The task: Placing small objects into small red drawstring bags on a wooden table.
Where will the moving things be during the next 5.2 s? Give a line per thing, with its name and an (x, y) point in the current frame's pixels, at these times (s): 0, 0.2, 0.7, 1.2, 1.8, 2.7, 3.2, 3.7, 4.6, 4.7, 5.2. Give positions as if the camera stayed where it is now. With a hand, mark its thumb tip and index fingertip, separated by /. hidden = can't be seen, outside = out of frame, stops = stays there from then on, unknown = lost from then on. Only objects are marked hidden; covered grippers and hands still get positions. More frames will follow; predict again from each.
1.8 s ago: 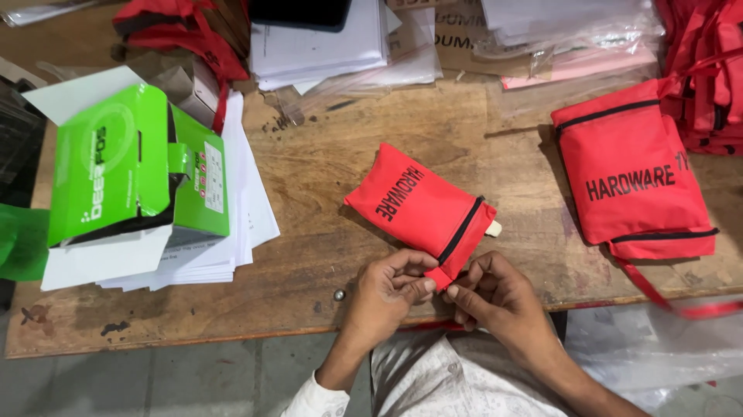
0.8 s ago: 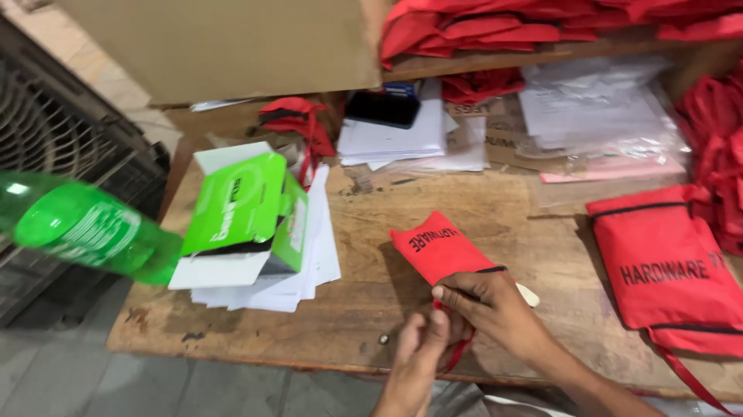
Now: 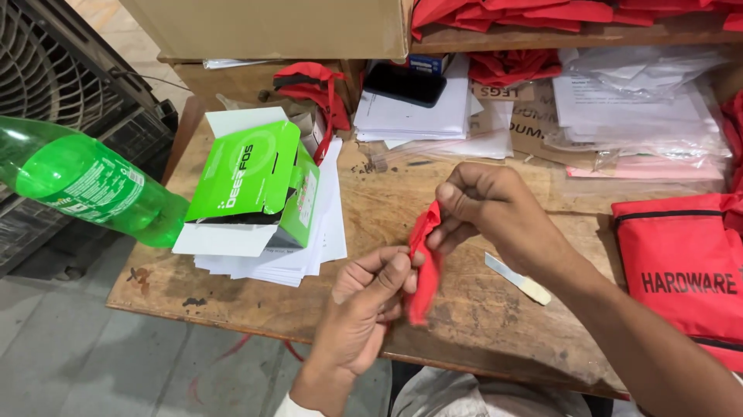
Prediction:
small red HARDWARE zip pouch: (424, 264) (415, 263) (429, 291) (445, 270) (438, 279) (462, 284) (460, 297) (453, 288) (480, 314) (489, 316) (495, 302)
long red ribbon: (416, 246) (418, 246) (385, 251) (419, 205) (434, 206) (442, 226) (388, 312) (408, 293) (443, 297) (470, 246) (443, 248)
left hand: (396, 261)/(415, 264) (400, 260)/(417, 266) (423, 231)/(426, 224) (405, 212)/(416, 213) (418, 211)/(430, 214) (438, 238)/(439, 211) (429, 237)/(435, 239) (436, 232)/(443, 229) (463, 262)/(471, 258) (461, 261)/(466, 249) (449, 247)/(444, 232)
right hand: (440, 193)/(440, 214) (445, 189)/(445, 211) (432, 220)/(427, 218) (448, 204)/(449, 204) (444, 219)/(441, 220) (433, 203)/(431, 215) (444, 241)/(439, 228) (461, 237)/(467, 222) (484, 257)/(481, 231) (482, 249)/(478, 226) (462, 239)/(452, 231)

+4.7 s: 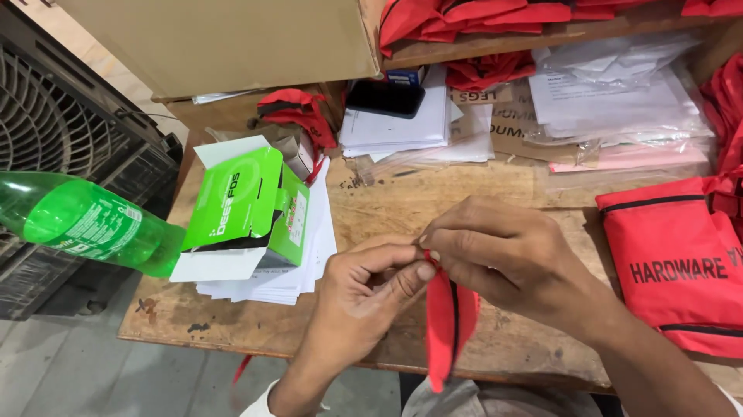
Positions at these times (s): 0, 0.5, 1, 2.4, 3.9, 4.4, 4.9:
small red HARDWARE zip pouch: (449, 324) (463, 310) (454, 305) (440, 311) (452, 203) (448, 204) (463, 191)
long red ribbon: (432, 257) (413, 260) (421, 239) (447, 255) (450, 300) (469, 304) (505, 266)
small knife with cream handle: (487, 275) (487, 275) (487, 275) (487, 275) (487, 275) (509, 277) (559, 281)
left hand: (426, 272)/(432, 261) (417, 260)/(409, 246) (417, 258)/(411, 237) (430, 263)/(439, 254) (425, 331)/(425, 333) (447, 316)/(445, 313) (486, 278)/(484, 280)
right hand: (442, 260)/(434, 238) (431, 250)/(422, 243) (430, 235)/(416, 233) (450, 267)/(452, 241) (502, 256)/(488, 230) (525, 291)/(539, 283) (585, 307)/(589, 294)

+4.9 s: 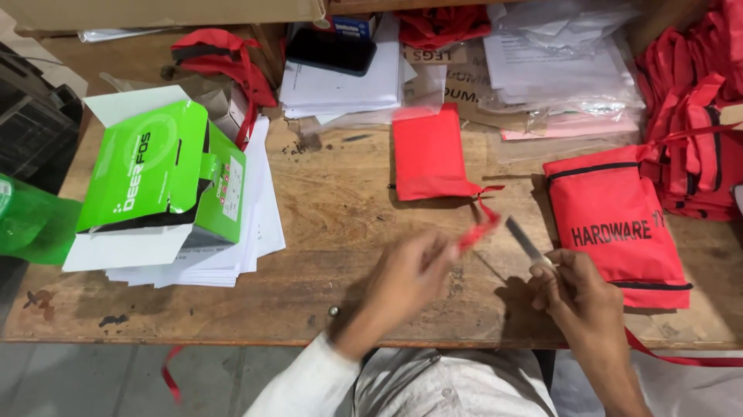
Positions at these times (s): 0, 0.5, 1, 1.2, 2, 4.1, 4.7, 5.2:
small red HARDWARE zip pouch: (430, 154) (413, 169) (390, 180) (389, 180) (705, 192) stops
long red ribbon: (470, 235) (411, 369) outside outside (463, 411) hidden hidden (450, 298)
small knife with cream handle: (534, 253) (448, 355) outside outside outside (386, 226) stops
red fabric pouch with tab: hidden hidden hidden hidden hidden hidden outside (534, 189)
left hand: (451, 249)/(447, 250) (391, 401)/(395, 397) outside outside/(420, 363) outside/(457, 399) unknown
right hand: (543, 274)/(546, 261) (473, 379)/(456, 346) outside/(482, 416) outside outside (649, 132)/(631, 99) outside (606, 180)/(607, 176)

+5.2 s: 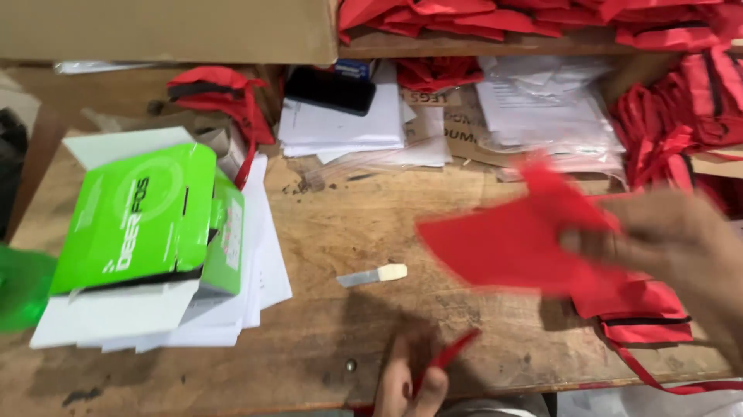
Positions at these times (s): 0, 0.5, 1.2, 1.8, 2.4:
long red ribbon: (447, 353) outside outside outside outside
red fabric pouch with tab: (522, 241) (519, 296) (521, 312) (519, 325) (537, 330)
left hand: (439, 362)/(439, 337) (492, 357)/(486, 332) (485, 354)/(475, 336) (462, 342)/(466, 332) (477, 361)/(477, 328)
right hand: (590, 235)/(590, 230) (505, 348)/(501, 326) (491, 351)/(494, 351) (492, 354)/(497, 354) (531, 353)/(533, 323)

